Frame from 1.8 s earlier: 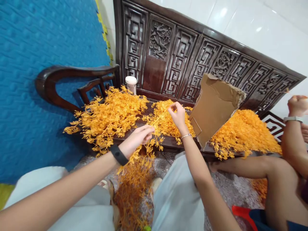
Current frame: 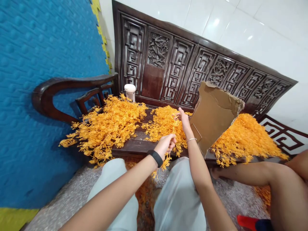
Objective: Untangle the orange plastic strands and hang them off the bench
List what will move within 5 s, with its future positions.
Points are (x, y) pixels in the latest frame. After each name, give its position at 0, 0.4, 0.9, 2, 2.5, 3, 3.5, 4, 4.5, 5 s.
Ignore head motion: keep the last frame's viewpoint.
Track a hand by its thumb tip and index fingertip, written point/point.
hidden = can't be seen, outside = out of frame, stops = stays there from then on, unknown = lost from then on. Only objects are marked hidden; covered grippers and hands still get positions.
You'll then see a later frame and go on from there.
orange plastic branching strand: (169, 153) (159, 162) (161, 163) (151, 181) (156, 179) (162, 167) (157, 160) (141, 147) (138, 154) (133, 154)
left hand: (175, 136)/(175, 142) (167, 141)/(166, 147) (166, 141)/(166, 146) (159, 170)/(156, 179) (163, 172)/(159, 181) (167, 164)/(161, 173) (163, 151)/(155, 160) (145, 135)/(138, 145) (144, 141)/(137, 151) (140, 141)/(135, 149)
right hand: (180, 109)/(174, 116) (175, 120)/(175, 123) (176, 121)/(176, 125) (188, 115)/(188, 114) (185, 111)/(185, 110) (181, 112)/(180, 110) (180, 114)/(177, 113) (160, 128)/(156, 134) (150, 133)/(147, 132) (156, 132)/(153, 133)

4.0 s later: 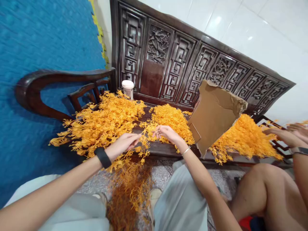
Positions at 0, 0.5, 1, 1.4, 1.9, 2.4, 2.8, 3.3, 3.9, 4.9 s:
orange plastic branching strand: (139, 148) (135, 155) (131, 155) (145, 173) (156, 163) (156, 157) (158, 176) (144, 171) (139, 174) (136, 164)
left hand: (143, 135)/(135, 145) (142, 142)/(135, 152) (138, 141)/(132, 150) (151, 148)/(146, 154) (163, 142)/(155, 149) (160, 132)/(155, 138) (170, 160)/(159, 174) (152, 158)/(143, 169) (145, 159)/(136, 171) (139, 145)/(132, 160)
right hand: (159, 128)/(155, 133) (148, 132)/(146, 132) (155, 132)/(152, 132) (161, 124)/(158, 120) (166, 117)/(163, 113) (162, 111)/(160, 107) (186, 110)/(185, 106) (186, 109)/(186, 106) (180, 111)/(182, 107) (181, 112)/(181, 109)

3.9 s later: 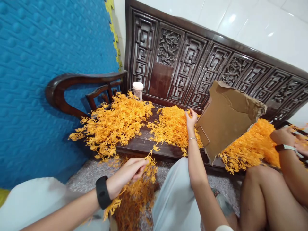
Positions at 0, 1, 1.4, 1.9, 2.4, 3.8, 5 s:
orange plastic branching strand: (143, 175) (141, 164) (145, 153) (148, 151) (151, 155) (154, 170) (151, 171)
left hand: (150, 160)/(141, 171) (145, 145)/(138, 160) (147, 139)/(140, 153) (151, 140)/(142, 153) (157, 138)/(153, 146) (158, 162)/(151, 174) (155, 161)/(147, 174)
right hand: (187, 113)/(190, 109) (188, 113)/(189, 110) (152, 129)/(151, 132) (154, 131)/(156, 134) (167, 119)/(169, 125) unknown

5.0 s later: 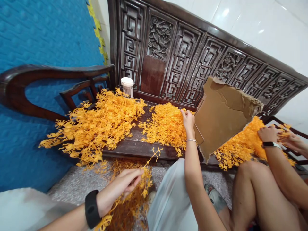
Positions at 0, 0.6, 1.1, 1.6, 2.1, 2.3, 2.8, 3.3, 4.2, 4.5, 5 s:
orange plastic branching strand: (141, 182) (139, 182) (137, 185) (137, 184) (134, 181) (129, 190) outside (132, 207) (138, 188) (125, 178) (147, 178)
left hand: (146, 169)/(135, 185) (145, 168)/(135, 183) (145, 168)/(134, 183) (143, 167)/(134, 182) (138, 164)/(129, 181) (136, 169)/(119, 187) (119, 187)/(97, 229) (141, 172)/(124, 196) (155, 170)/(138, 185) (149, 153)/(138, 161) (167, 162)/(158, 168)
right hand: (184, 111)/(180, 116) (186, 111)/(182, 116) (184, 111)/(181, 111) (185, 113)/(179, 111) (187, 113)/(181, 107) (178, 113)/(168, 112) (127, 203)/(120, 185) (156, 173)/(153, 168) (207, 110)/(208, 107) (196, 108)/(196, 108) (187, 107)/(185, 107)

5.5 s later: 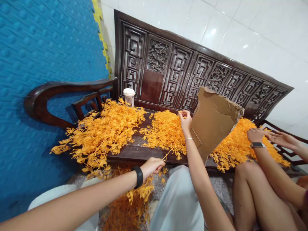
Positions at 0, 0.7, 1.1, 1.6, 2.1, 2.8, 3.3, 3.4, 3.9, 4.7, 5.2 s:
orange plastic branching strand: (150, 178) (145, 177) (145, 177) (144, 173) (136, 153) (138, 155) (138, 156) (135, 158) (139, 150) (142, 146) (141, 149)
left hand: (167, 163)/(159, 169) (162, 162)/(154, 168) (161, 162)/(154, 168) (158, 151)/(149, 162) (141, 133)/(131, 148) (142, 141)/(146, 137) (138, 135)/(139, 136) (138, 135)/(138, 138) (135, 128)/(137, 132) (144, 127)/(141, 131) (145, 133)/(142, 135)
right hand: (180, 113)/(181, 112) (176, 116)/(174, 116) (176, 117)/(173, 118) (180, 118)/(174, 117) (154, 142)/(151, 139) (138, 155)/(143, 152) (144, 144)/(143, 145) (143, 146)/(142, 146) (144, 137)/(146, 142) (148, 132)/(147, 137) (146, 135)/(145, 139)

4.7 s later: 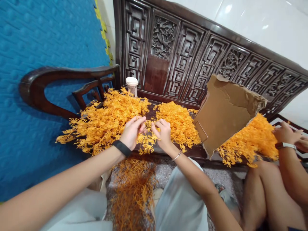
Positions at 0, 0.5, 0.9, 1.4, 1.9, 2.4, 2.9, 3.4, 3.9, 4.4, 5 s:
orange plastic branching strand: (146, 138) (145, 141) (145, 140) (126, 164) (126, 168) (131, 166) (138, 149) (140, 145) (138, 144) (147, 140) (144, 146)
left hand: (148, 118)/(145, 122) (149, 124)/(145, 126) (152, 125)/(146, 124) (140, 143)/(135, 144) (142, 152)/(136, 154) (145, 143)/(142, 145) (145, 124)/(145, 127) (138, 122)/(140, 119) (141, 117)/(141, 117) (157, 140)/(154, 131) (149, 147)/(150, 137)
right hand: (152, 124)/(151, 129) (150, 127)/(149, 130) (156, 120)/(154, 125) (195, 110)/(195, 111) (185, 106)/(184, 106) (183, 107)/(183, 107) (185, 105)/(183, 104) (158, 131)/(158, 131) (150, 138)/(151, 136) (163, 136)/(156, 133) (151, 145)/(153, 143)

